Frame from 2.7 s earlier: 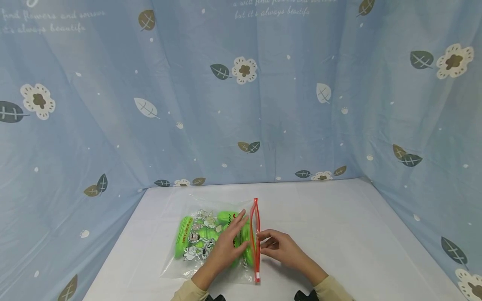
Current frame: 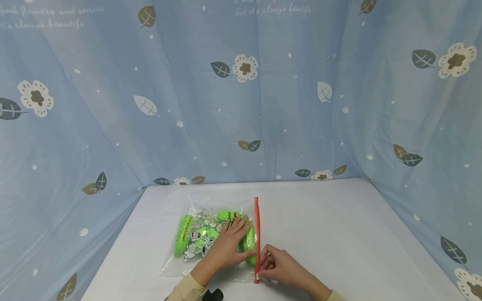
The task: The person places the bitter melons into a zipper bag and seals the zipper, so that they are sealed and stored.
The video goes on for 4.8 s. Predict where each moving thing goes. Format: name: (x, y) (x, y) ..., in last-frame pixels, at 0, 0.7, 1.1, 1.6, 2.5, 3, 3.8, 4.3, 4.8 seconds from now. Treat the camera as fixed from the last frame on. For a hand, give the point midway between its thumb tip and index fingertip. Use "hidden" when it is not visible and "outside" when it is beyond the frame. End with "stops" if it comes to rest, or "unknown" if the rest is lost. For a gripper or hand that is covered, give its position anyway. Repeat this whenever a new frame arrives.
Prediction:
left hand: (251, 238) (252, 247) (253, 255) (252, 253) (252, 263) (253, 261) (250, 260) (250, 257) (248, 253)
right hand: (257, 272) (258, 268) (256, 265) (253, 267) (255, 263) (255, 256) (252, 252) stops

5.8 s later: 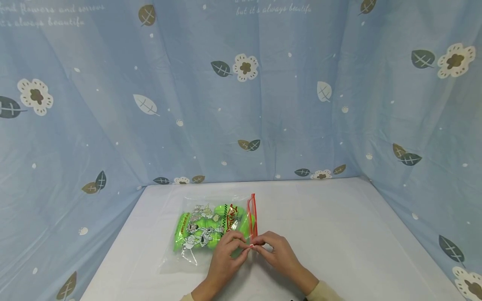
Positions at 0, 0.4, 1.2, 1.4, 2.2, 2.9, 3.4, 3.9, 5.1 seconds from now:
right hand: (249, 249) (249, 247) (250, 240) (250, 237) (251, 232) (252, 224) (252, 218) (252, 218) (251, 213)

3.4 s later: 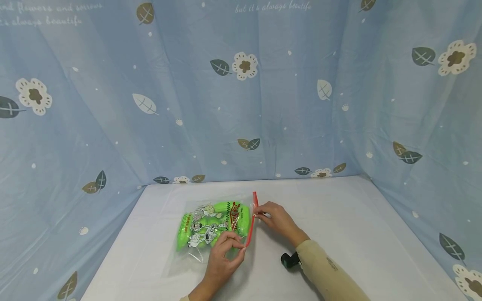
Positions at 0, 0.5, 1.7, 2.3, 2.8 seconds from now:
left hand: (242, 252) (243, 245) (244, 247) (247, 257) (249, 259)
right hand: (252, 217) (253, 217) (251, 212) (256, 202) (259, 198)

